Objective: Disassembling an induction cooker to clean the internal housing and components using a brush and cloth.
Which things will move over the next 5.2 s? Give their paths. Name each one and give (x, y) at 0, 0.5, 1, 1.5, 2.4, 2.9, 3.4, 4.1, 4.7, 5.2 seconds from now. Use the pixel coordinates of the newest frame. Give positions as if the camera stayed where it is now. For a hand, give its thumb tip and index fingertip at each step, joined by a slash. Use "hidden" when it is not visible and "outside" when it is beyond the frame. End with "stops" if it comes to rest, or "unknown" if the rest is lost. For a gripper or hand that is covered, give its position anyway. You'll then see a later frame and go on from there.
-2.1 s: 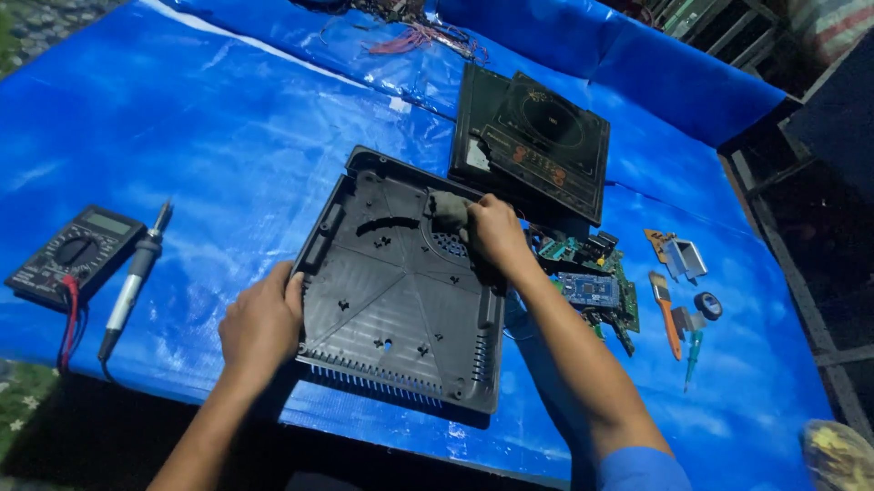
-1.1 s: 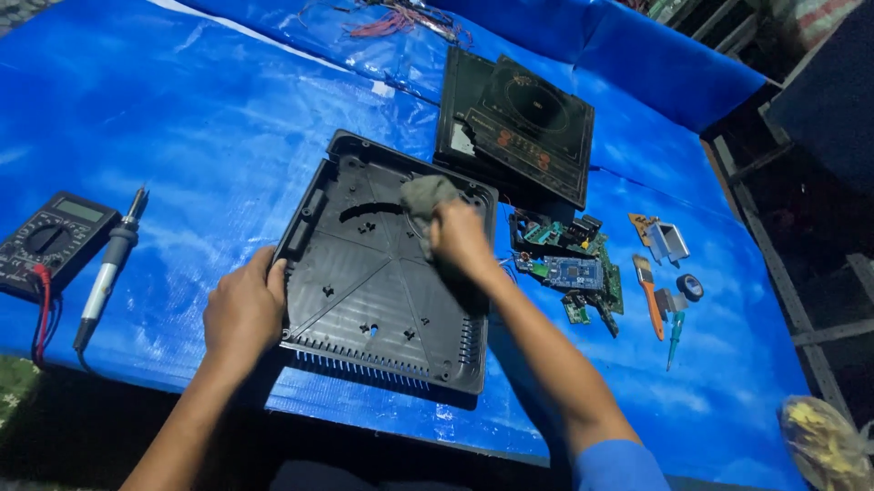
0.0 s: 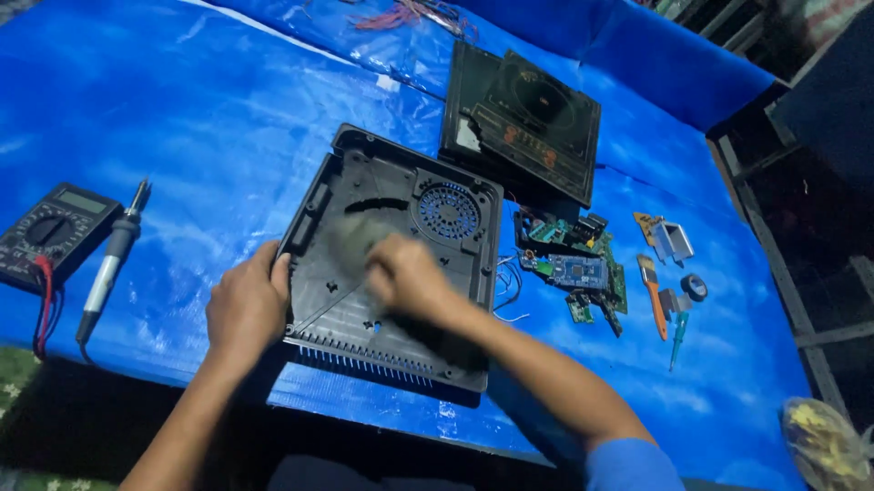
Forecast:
black plastic cooker base housing: (393, 261) (394, 258) (396, 257) (397, 260) (386, 263) (397, 273) (381, 279) (384, 292) stops
gray cleaning cloth: (356, 245) (324, 271) (342, 296) (457, 288) (542, 326) (577, 348) stops
orange-handled paintbrush: (654, 295) (654, 295) (654, 295) (654, 295) (654, 295) (657, 291) (657, 284) (457, 191) (314, 219) (334, 205)
left hand: (286, 257)/(278, 249) (287, 258)/(279, 251) (288, 261)/(281, 254) (289, 266)/(285, 260) (274, 272)/(264, 262) (284, 295)/(271, 298) (260, 326)/(256, 309) (253, 347)/(246, 325) (255, 353)/(249, 342) (255, 351)/(251, 339)
right hand: (379, 262)/(376, 259) (335, 312)/(342, 273) (315, 335)/(308, 329) (460, 283)/(461, 266) (553, 294)/(552, 295) (652, 324)/(671, 319) (674, 305)/(680, 308) (485, 186)/(494, 174) (303, 218)/(307, 217) (321, 198)/(321, 193)

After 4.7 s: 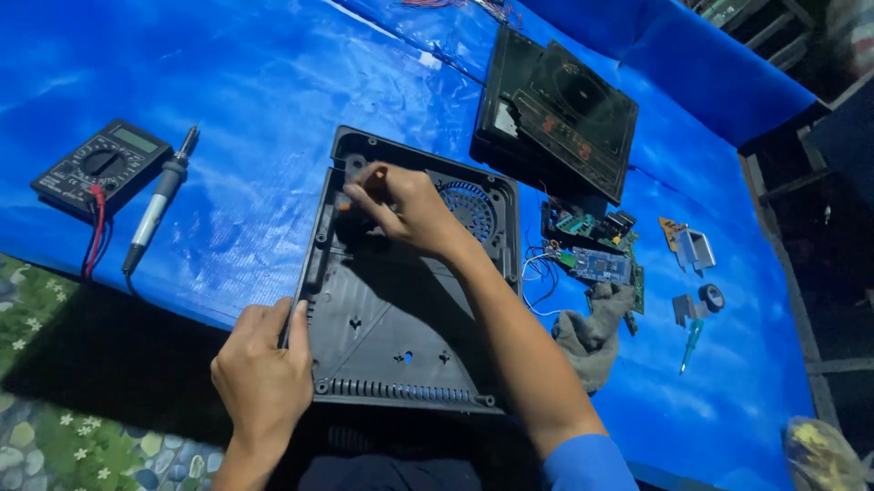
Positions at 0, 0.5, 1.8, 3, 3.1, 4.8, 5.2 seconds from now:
black plastic cooker base housing: (412, 273) (415, 271) (409, 282) (399, 287) (400, 286) hidden hidden
orange-handled paintbrush: (361, 192) (381, 181) (408, 177) (411, 173) (398, 188) (355, 189) (369, 199)
left hand: (293, 316)/(288, 305) (293, 314)/(289, 303) (287, 318)/(277, 314) (271, 320)/(261, 312) (271, 317)/(261, 310) unknown
right hand: (353, 190)/(356, 190) (372, 172)/(371, 168) (427, 158)/(423, 167) (423, 159)/(416, 167) (409, 173)/(403, 182) (350, 206)/(346, 198) (362, 193)/(360, 180)

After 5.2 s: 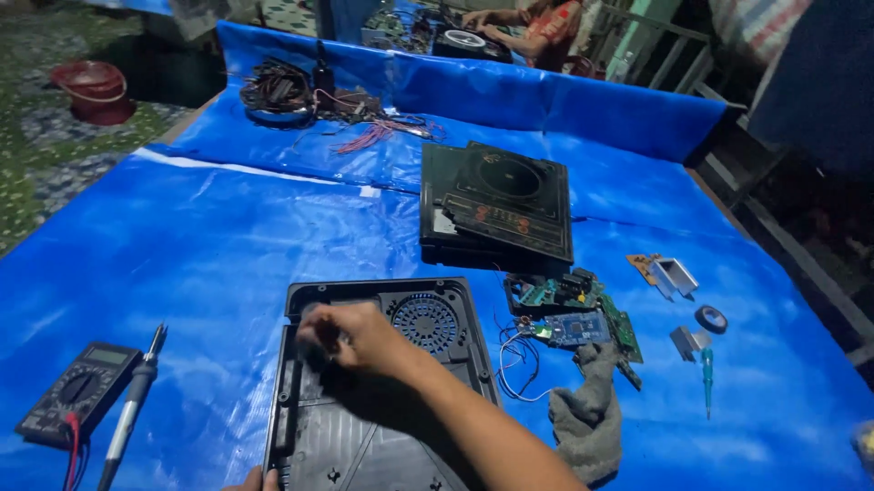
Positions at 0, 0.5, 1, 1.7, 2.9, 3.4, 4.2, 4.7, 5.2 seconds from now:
orange-handled paintbrush: (321, 336) (318, 331) (304, 335) (318, 314) (375, 278) (362, 281) (370, 280) (314, 331) (303, 319)
right hand: (310, 335)/(305, 325) (309, 332)/(305, 322) (298, 342)/(301, 341) (314, 318)/(316, 322) (377, 265)/(380, 278) (367, 274)/(365, 267) (361, 273)/(360, 267) (309, 326)/(305, 317) (302, 336)/(302, 334)

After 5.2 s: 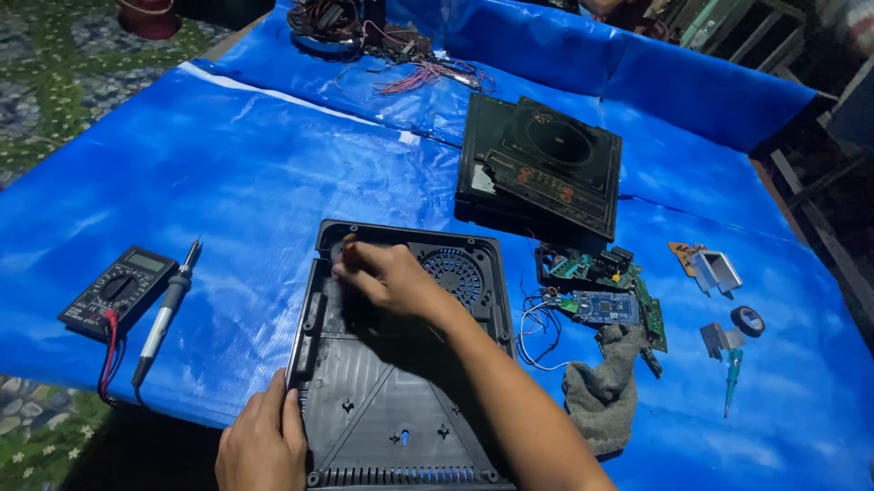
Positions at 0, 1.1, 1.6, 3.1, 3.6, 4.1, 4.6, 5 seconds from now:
orange-handled paintbrush: (344, 255) (407, 241) (410, 247) (428, 239) (422, 241) (439, 233) (427, 239) (385, 303)
left hand: (285, 402)/(277, 383) (304, 390)/(281, 363) (311, 377)/(278, 342) (301, 386)/(286, 346) stops
right hand: (341, 271)/(341, 269) (393, 235)/(395, 246) (388, 236)/(404, 251) (418, 222)/(426, 250) (407, 228)/(424, 258) (421, 213)/(431, 249) (415, 226)/(427, 258) (355, 310)/(380, 311)

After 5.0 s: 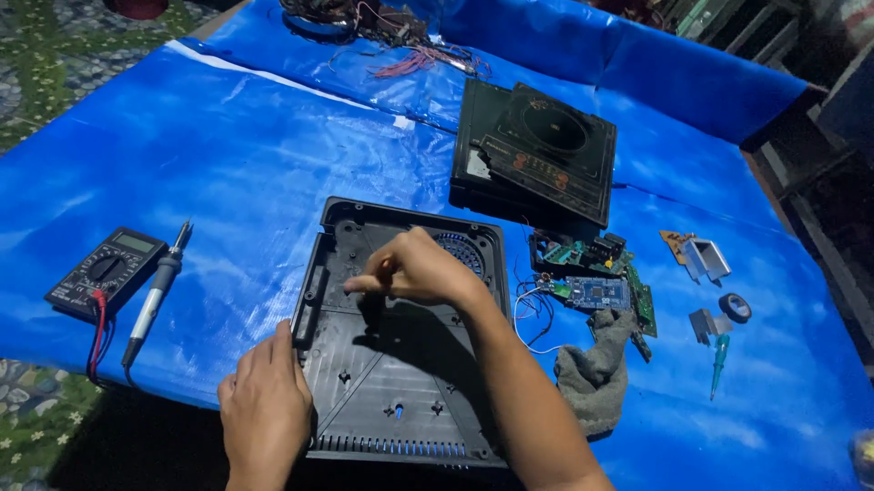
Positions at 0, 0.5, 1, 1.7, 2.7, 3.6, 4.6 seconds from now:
orange-handled paintbrush: (380, 285) (345, 287) (323, 326) (311, 357) (369, 353) (391, 318) (411, 310)
left hand: (294, 367)/(280, 329) (295, 357)/(281, 324) (286, 379)/(280, 335) (284, 361)/(285, 337) (286, 363)/(285, 341) (277, 366)/(276, 346) (277, 366)/(275, 346)
right hand: (350, 292)/(375, 293) (315, 280)/(342, 292) (288, 350)/(312, 357) (324, 357)/(324, 355) (336, 367)/(363, 360) (364, 325)/(376, 314) (401, 303)/(404, 305)

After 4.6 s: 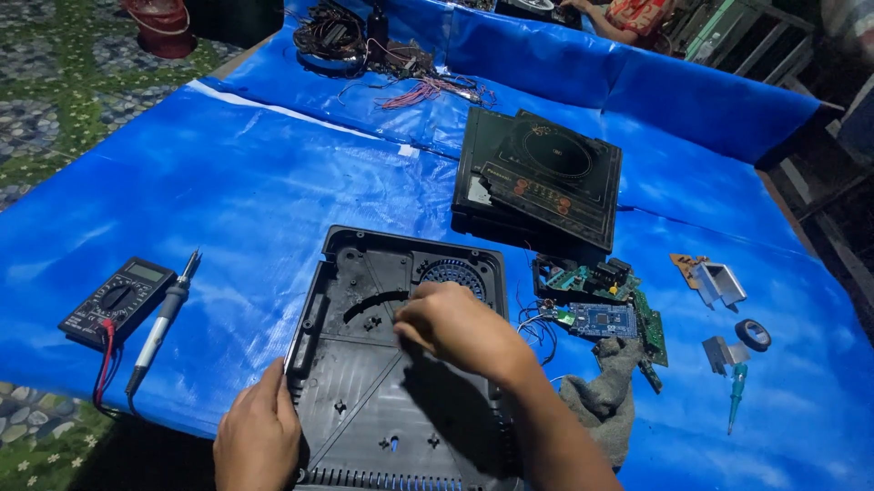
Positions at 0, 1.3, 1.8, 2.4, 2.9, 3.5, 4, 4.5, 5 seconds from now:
black plastic cooker base housing: (403, 356) (405, 353) (405, 354) (406, 351) (403, 354) (401, 350) (408, 345) (404, 341) (409, 333)
orange-handled paintbrush: (408, 336) (409, 401) (415, 367) (429, 388) (441, 361) (445, 366) (463, 371) (475, 381) (489, 369)
left hand: (279, 392)/(278, 371) (282, 390)/(279, 369) (282, 392)/(280, 369) (282, 388)/(279, 364) (280, 390)/(276, 369) (282, 367)/(280, 354) (294, 339)/(293, 330) stops
right hand: (398, 329)/(401, 331) (413, 419)/(404, 413) (415, 378)/(407, 376) (439, 402)/(422, 401) (442, 372)/(432, 366) (447, 374)/(435, 370) (454, 385)/(452, 377) (473, 399)/(468, 396) (477, 381)/(471, 375)

